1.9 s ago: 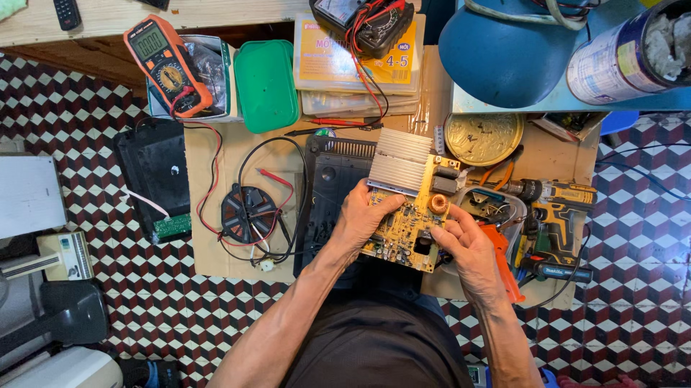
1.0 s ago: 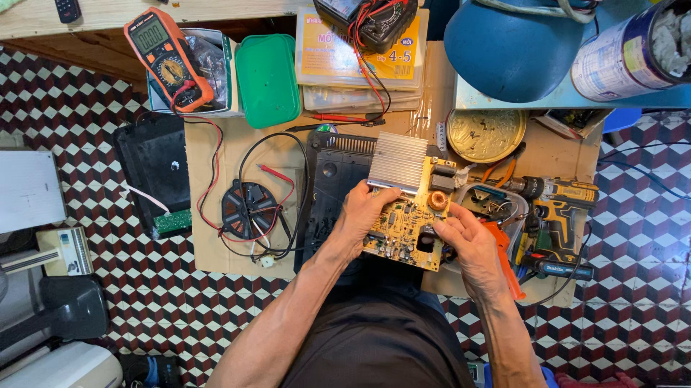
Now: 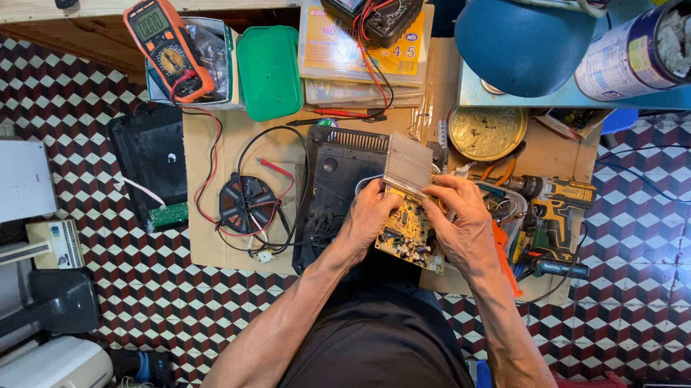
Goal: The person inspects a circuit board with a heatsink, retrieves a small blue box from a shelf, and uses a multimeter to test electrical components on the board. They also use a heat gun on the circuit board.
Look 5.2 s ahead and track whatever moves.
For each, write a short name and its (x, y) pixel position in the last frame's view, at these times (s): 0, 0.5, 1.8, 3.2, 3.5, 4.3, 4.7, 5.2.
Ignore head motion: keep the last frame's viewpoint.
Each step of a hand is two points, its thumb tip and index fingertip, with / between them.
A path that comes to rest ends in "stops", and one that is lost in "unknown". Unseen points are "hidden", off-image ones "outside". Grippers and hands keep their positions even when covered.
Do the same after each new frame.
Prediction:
yellow circuit board with heatsink: (411, 204) (409, 202) (398, 201) (397, 203) (398, 207) (398, 214) stops
left hand: (399, 198)/(404, 189) (398, 197)/(402, 189) (384, 201)/(391, 189) (383, 202)/(391, 189) (383, 207)/(391, 193) (384, 215)/(391, 199) (383, 220)/(390, 204) (385, 221)/(392, 201)
right hand: (426, 206)/(427, 190) (420, 202)/(424, 195) (407, 205)/(409, 191) (406, 202)/(408, 196) (408, 208)/(407, 202) (405, 217)/(406, 208) (405, 221)/(409, 212) (409, 220)/(411, 213)

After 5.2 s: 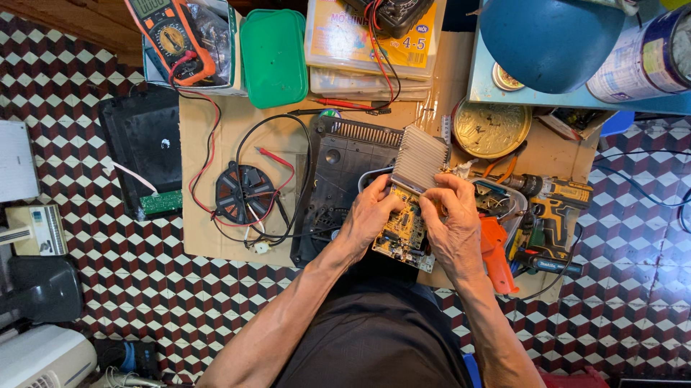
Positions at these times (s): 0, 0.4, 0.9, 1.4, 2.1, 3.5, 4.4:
yellow circuit board with heatsink: (412, 199) (415, 199) (418, 193) (417, 194) (506, 160) (487, 164) (472, 170)
left hand: (399, 203)/(405, 184) (403, 206)/(411, 185) (408, 204)/(415, 180) (405, 201)/(415, 183) (490, 163)/(505, 144) (463, 166)/(479, 147) (455, 163)/(467, 149)
right hand: (423, 203)/(426, 196) (425, 208)/(430, 194) (422, 203)/(428, 193) (429, 200)/(431, 192) (524, 165)/(528, 159) (498, 166)/(507, 157) (487, 169)/(488, 162)

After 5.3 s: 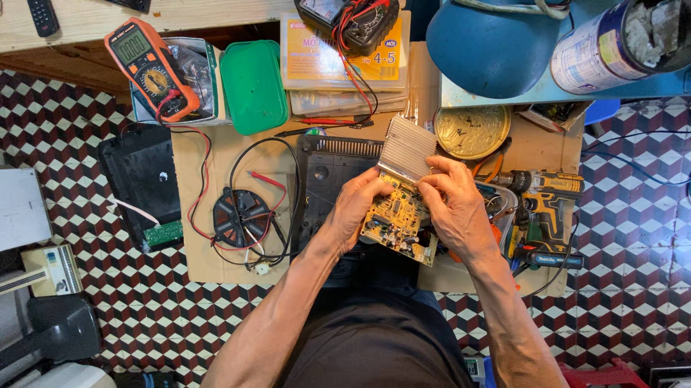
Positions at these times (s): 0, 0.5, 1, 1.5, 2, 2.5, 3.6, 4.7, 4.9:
yellow circuit board with heatsink: (405, 191) (403, 192) (403, 194) (395, 196) (331, 228) (367, 248) (339, 219) stops
left hand: (388, 186)/(402, 171) (386, 188)/(401, 174) (386, 189)/(401, 175) (366, 202)/(382, 185) (297, 275)/(303, 260) (338, 301)/(344, 293) outside outside outside
right hand: (422, 187)/(421, 182) (413, 189)/(417, 186) (416, 188)/(417, 185) (439, 190)/(435, 182) (466, 333)/(470, 317) outside outside outside outside

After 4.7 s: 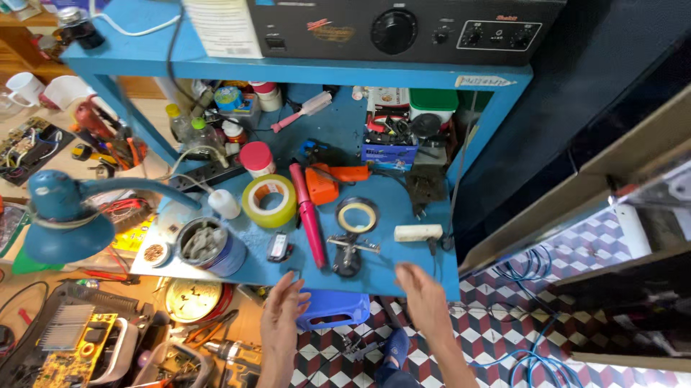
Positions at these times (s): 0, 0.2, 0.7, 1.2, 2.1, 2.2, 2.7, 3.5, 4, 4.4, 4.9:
red and black component with cable: (377, 128) (377, 128) (377, 128) (377, 128) (377, 128) (377, 128) (377, 128) (366, 134) stops
left hand: (291, 293)/(292, 275) (307, 256)/(304, 244) (309, 175)/(314, 167) (322, 187)/(327, 181) (317, 191)/(321, 188) (319, 189)/(322, 185) (340, 151)/(344, 149) (353, 137)/(356, 133) (350, 148)/(345, 131) (359, 156)/(352, 126) (356, 157)/(350, 135)
right hand: (401, 273)/(400, 269) (415, 200)/(413, 198) (399, 176)/(394, 175) (418, 145)/(419, 141) (422, 144)/(421, 143) (423, 145)/(419, 148) (406, 140)/(403, 143) (401, 145)/(397, 152) stops

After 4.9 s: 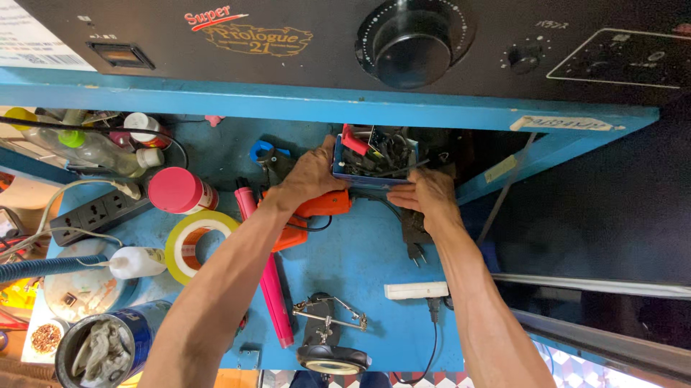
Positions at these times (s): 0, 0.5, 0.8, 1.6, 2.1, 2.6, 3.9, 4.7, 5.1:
small blue box of parts: (375, 157) (337, 156) (265, 208) outside outside outside outside outside outside
red and black component with cable: (356, 142) (308, 139) (220, 212) outside outside outside outside outside outside
left hand: (347, 184)/(336, 148) (313, 190)/(293, 132) (268, 252)/(220, 207) outside outside outside outside outside outside
right hand: (411, 172)/(404, 178) (389, 158)/(375, 167) (366, 193)/(351, 190) outside outside outside outside outside outside

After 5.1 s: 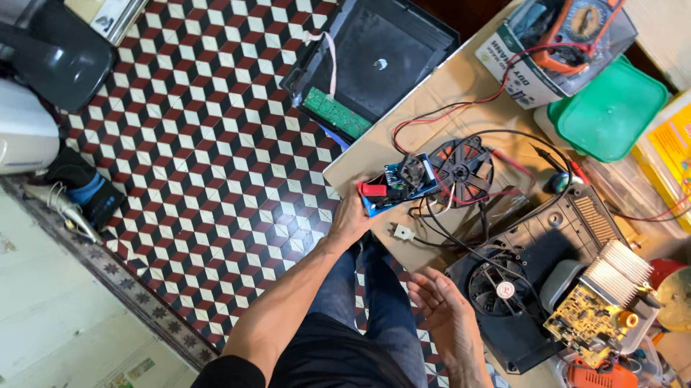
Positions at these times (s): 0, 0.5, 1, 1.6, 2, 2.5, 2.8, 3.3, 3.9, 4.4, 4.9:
small blue box of parts: (398, 184) (426, 179) (433, 173) (433, 173) (433, 173) (433, 173) (433, 173) (433, 173) (433, 173) (417, 175) (417, 175)
red and black component with cable: (375, 190) (393, 179) (397, 203) (423, 236) (415, 250) (408, 251) (408, 246) hidden hidden (398, 259) hidden
small power board with yellow transformer: hidden hidden hidden hidden hidden (418, 174) (408, 165) (424, 201) (417, 235) (403, 275) (397, 247)
small black component: hidden hidden hidden hidden (424, 176) (414, 141) (402, 138) (407, 172) (412, 212) (415, 253) (402, 227)
small silver heatsink: hidden hidden (445, 168) (445, 168) (445, 168) (442, 161) (463, 133) stops
left hand: (388, 207)/(367, 177) (402, 205)/(379, 155) (404, 210)/(398, 195) (400, 187)/(429, 174) (408, 173)/(427, 165) (407, 150)/(408, 144) (397, 146)/(397, 149) (406, 178)/(412, 187) (399, 212)/(410, 195) (384, 207)/(390, 159) (369, 189)/(405, 152)
right hand: (445, 281)/(428, 271) (444, 265)/(430, 254) (425, 224)/(421, 215) (449, 240)/(438, 235) (441, 252)/(429, 248) (430, 245)/(421, 241) (436, 244)/(420, 237) (454, 227)/(435, 202) (423, 228)/(423, 216) (420, 263)/(420, 262) (409, 236)/(405, 235)

